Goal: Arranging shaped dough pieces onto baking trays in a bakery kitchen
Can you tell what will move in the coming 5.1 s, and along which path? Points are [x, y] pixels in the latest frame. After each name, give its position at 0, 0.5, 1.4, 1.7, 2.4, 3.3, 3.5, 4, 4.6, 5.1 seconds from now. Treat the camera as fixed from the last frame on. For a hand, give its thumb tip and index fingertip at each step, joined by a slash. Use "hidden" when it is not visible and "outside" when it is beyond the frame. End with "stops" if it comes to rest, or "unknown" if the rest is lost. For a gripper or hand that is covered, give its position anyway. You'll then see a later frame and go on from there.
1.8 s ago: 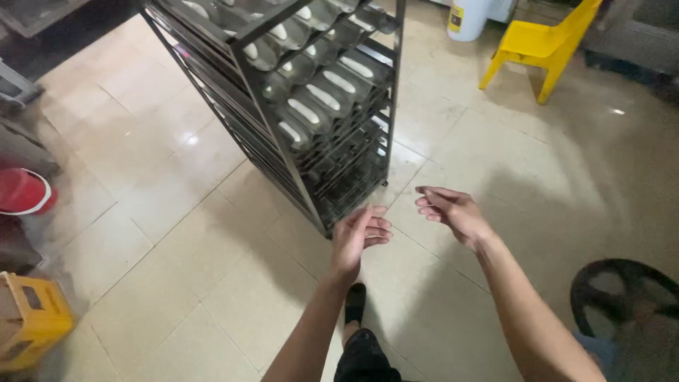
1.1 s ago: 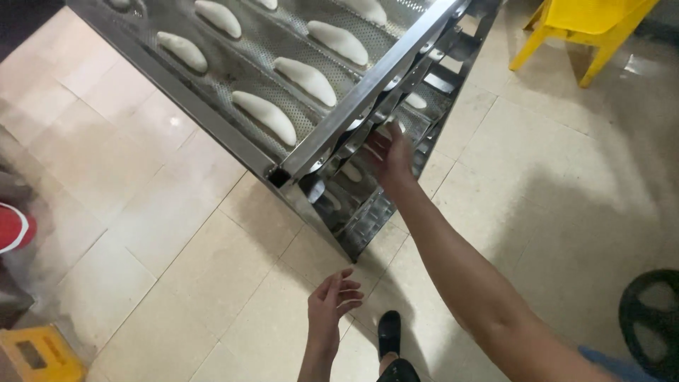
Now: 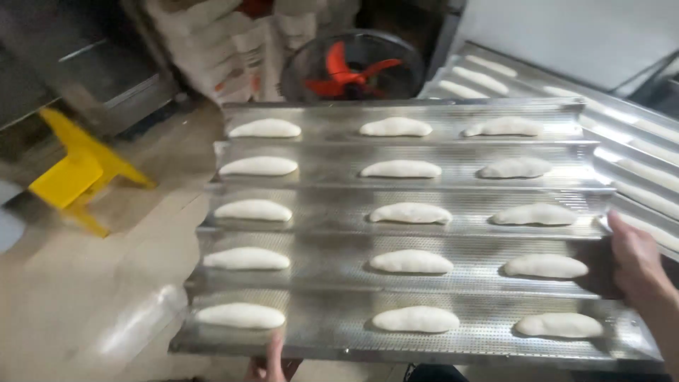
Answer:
perforated metal baguette tray: [408, 228] [510, 208] [472, 186] stops
shaped dough piece: [265, 128] [265, 128] [265, 128] [323, 107] [430, 68] [431, 105] stops
shaped dough piece: [258, 167] [258, 167] [258, 167] [258, 167] [258, 167] [385, 82] [409, 78] [413, 84] [411, 101] [411, 101]
shaped dough piece: [253, 211] [253, 211] [253, 211] [253, 211] [253, 211] [253, 211] [253, 211] [253, 211] [253, 211] [387, 120]
left hand: [273, 324]/[272, 329] [365, 199]/[334, 217] [388, 64]/[390, 74] [416, 46]/[413, 64] [425, 61]/[425, 66] [400, 65]/[399, 71] [414, 76]/[409, 93] [406, 84]/[407, 89] [385, 81]/[384, 85] [387, 105]/[388, 108]
right hand: [606, 207]/[596, 220] outside [429, 84]/[427, 78] [401, 77]/[407, 74] [436, 70]/[443, 72] [382, 93]/[383, 88] [405, 91]/[407, 86] [428, 96]/[430, 90] [385, 103]/[384, 98] [388, 114]/[393, 108]

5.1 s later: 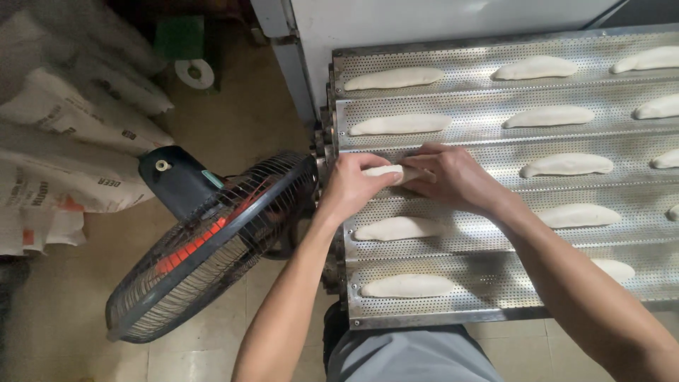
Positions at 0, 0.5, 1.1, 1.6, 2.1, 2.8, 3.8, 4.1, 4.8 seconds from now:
shaped dough piece: [393, 173] [401, 173] [432, 169] stops
shaped dough piece: [398, 228] [398, 228] [368, 231] [397, 222] [402, 224] [412, 223] stops
shaped dough piece: [407, 286] [407, 286] [407, 286] [407, 286] [407, 286] [377, 283] [418, 289] [419, 292] [446, 281]
shaped dough piece: [536, 69] [536, 69] [536, 69] [536, 69] [536, 69] hidden hidden hidden [506, 62]
left hand: [399, 175]/[390, 165] [372, 171]/[368, 165] [375, 175]/[353, 168] [402, 226]/[396, 211] [377, 223]/[369, 215] [386, 271]/[385, 267] [385, 290]/[382, 277] [379, 290]/[365, 276] [536, 58]/[512, 54]
right hand: [407, 185]/[402, 166] [445, 175]/[437, 162] [367, 245]/[361, 235] [417, 237]/[407, 214] [445, 230]/[444, 214] [392, 300]/[382, 281] [463, 293]/[460, 278] [472, 301]/[461, 281] [509, 78]/[501, 64]

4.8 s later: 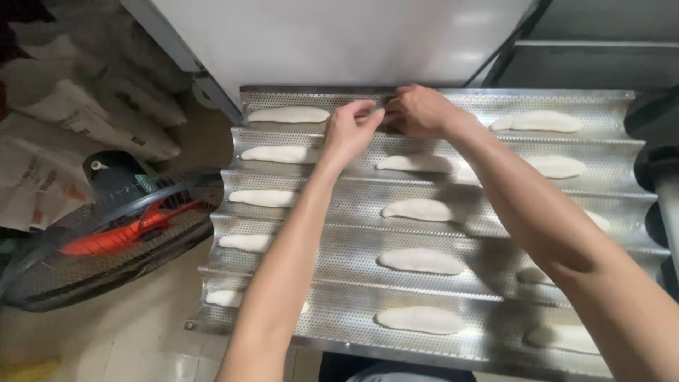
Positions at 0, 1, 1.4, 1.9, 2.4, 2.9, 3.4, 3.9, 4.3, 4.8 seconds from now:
shaped dough piece: [382, 112] [416, 117] stops
shaped dough piece: [422, 210] [422, 210] [422, 210] [422, 210] [422, 210] [402, 210] [423, 210] [414, 207] stops
left hand: [384, 112]/[375, 106] [394, 115]/[381, 110] [383, 111]/[374, 110] [419, 166]/[412, 154] [392, 151]/[389, 148] [381, 179]/[374, 170] [426, 216]/[421, 204] [382, 206]/[383, 197] [379, 210]/[374, 200] [423, 263]/[417, 252]
right hand: [388, 127]/[384, 114] [451, 121]/[450, 111] [434, 144]/[428, 134] [431, 171]/[425, 152] [444, 166]/[445, 153] [407, 215]/[396, 204] [437, 226]/[432, 205] [449, 213]/[449, 201] [438, 233]/[433, 221] [435, 278]/[428, 256]

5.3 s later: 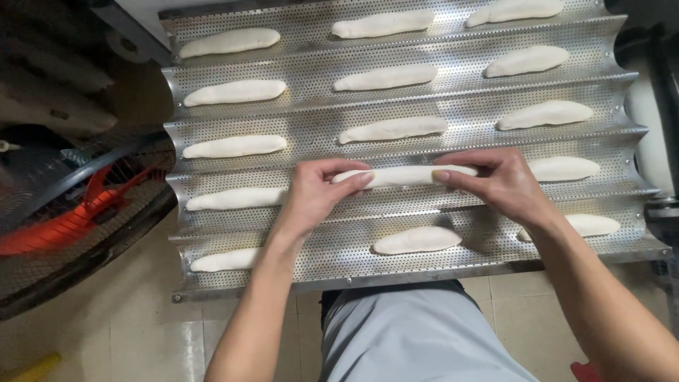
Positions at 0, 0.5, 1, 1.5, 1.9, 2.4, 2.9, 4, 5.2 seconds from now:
shaped dough piece: [417, 241] [417, 241] [396, 247] [419, 239] [400, 244] stops
shaped dough piece: [515, 11] [515, 11] [515, 11] [515, 11] [515, 11] [515, 11] [480, 15] [555, 2] [543, 2]
shaped dough piece: [526, 60] [526, 60] [526, 60] [526, 60] [526, 60] [526, 60] [526, 60] [526, 60] [558, 44]
left hand: [370, 181]/[369, 165] [351, 190]/[346, 182] [393, 232]/[394, 229] [411, 248]/[407, 229] [356, 250]/[350, 243] [363, 241]/[357, 229] outside [527, 2]/outside [545, 38]/[536, 27]
right hand: [440, 181]/[437, 161] [450, 187]/[443, 173] [400, 260]/[398, 252] [445, 254]/[436, 224] [458, 254]/[454, 233] [467, 247]/[456, 226] [490, 20]/[485, 3] outside [607, 42]/[600, 23]

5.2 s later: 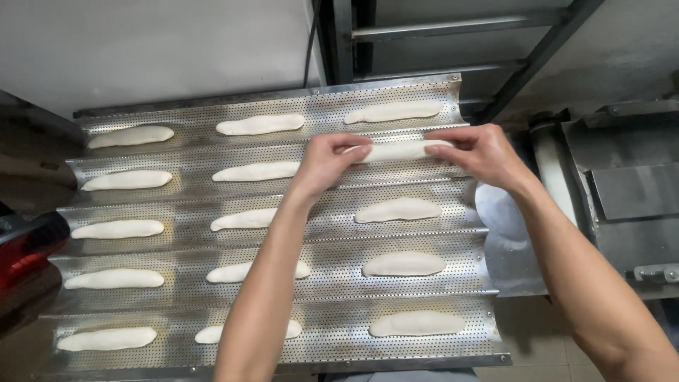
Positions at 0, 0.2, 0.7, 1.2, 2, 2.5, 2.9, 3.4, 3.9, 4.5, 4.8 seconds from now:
shaped dough piece: [404, 264] [404, 264] [404, 264] [404, 264] [404, 264] [404, 264] [404, 265] [420, 260] [409, 262] stops
shaped dough piece: [417, 324] [417, 324] [417, 324] [417, 324] [417, 324] [417, 324] [417, 324] [417, 324] [417, 324] [417, 324] [406, 333]
left hand: [370, 151]/[370, 138] [355, 161]/[353, 150] [351, 168]/[352, 163] [408, 207]/[401, 206] [377, 217]/[366, 204] [369, 243]/[368, 237] [394, 272]/[390, 252] [404, 265]/[405, 250] [378, 266]/[372, 255] [375, 303]/[376, 298] [420, 348]/[419, 326]
right hand: [433, 153]/[429, 136] [444, 155]/[441, 140] [429, 170]/[425, 156] [407, 229]/[399, 206] [450, 209]/[446, 197] [401, 268]/[394, 254] [416, 282]/[409, 263] [441, 273]/[428, 248] [457, 263]/[458, 249] [414, 325]/[408, 315] [413, 352]/[411, 339]

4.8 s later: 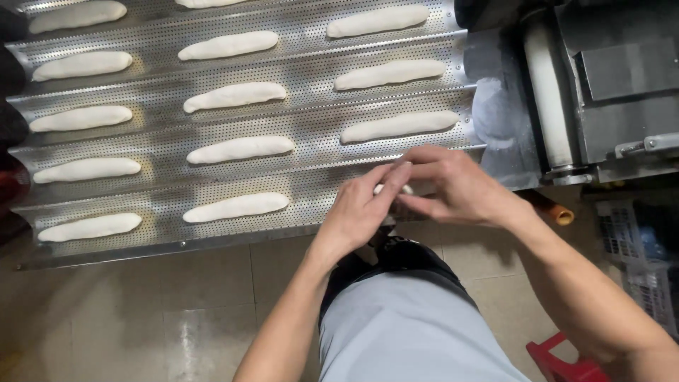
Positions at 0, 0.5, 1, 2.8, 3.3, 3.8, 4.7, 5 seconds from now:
perforated metal baguette tray: [239, 106] [239, 106] [239, 106] [147, 260] outside outside outside outside
shaped dough piece: [395, 190] [414, 182] [402, 189] hidden hidden hidden outside outside
left hand: [408, 170]/[407, 173] [407, 180]/[401, 164] [363, 192]/[348, 185] outside outside outside outside outside
right hand: [401, 199]/[399, 188] [431, 184]/[420, 163] [450, 186]/[453, 168] unknown

